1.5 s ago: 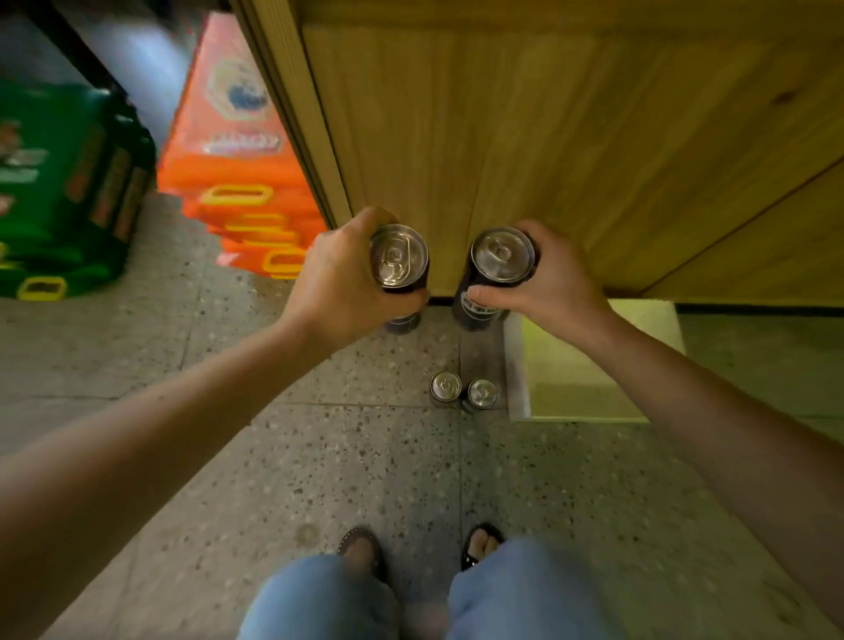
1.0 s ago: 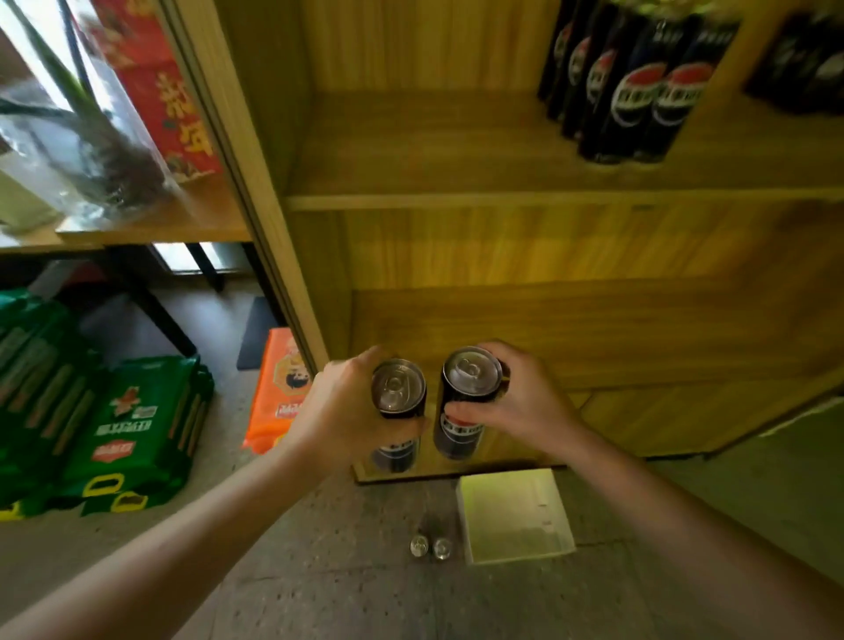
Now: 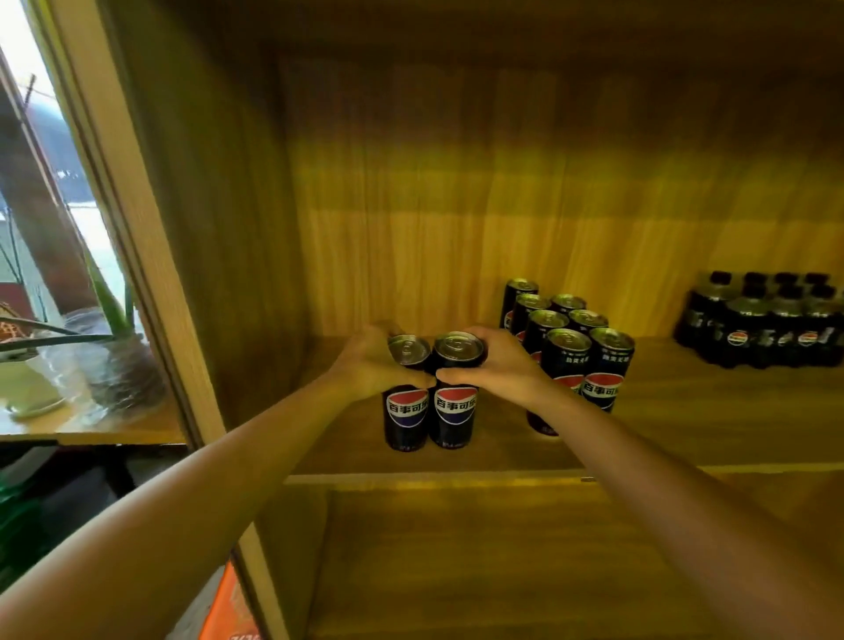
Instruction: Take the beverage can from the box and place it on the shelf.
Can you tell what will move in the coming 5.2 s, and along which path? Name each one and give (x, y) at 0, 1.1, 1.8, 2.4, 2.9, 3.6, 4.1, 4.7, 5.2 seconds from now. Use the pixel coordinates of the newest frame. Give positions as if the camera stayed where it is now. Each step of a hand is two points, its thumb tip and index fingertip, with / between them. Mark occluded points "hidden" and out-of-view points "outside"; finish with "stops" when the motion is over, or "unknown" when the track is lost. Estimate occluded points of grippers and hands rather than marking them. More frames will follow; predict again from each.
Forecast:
black Pepsi can: (406, 395) (414, 384) (418, 365) (420, 342) stops
black Pepsi can: (455, 392) (459, 385) (459, 366) (461, 340) stops
left hand: (432, 386)/(413, 348) (429, 419)/(396, 385) (426, 399)/(398, 365) (405, 399)/(361, 341) (333, 522)/(307, 431) outside outside outside outside
right hand: (434, 376)/(443, 344) (436, 423)/(462, 409) (443, 400)/(464, 377) (450, 397)/(475, 341) (379, 514)/(411, 430) outside outside outside outside

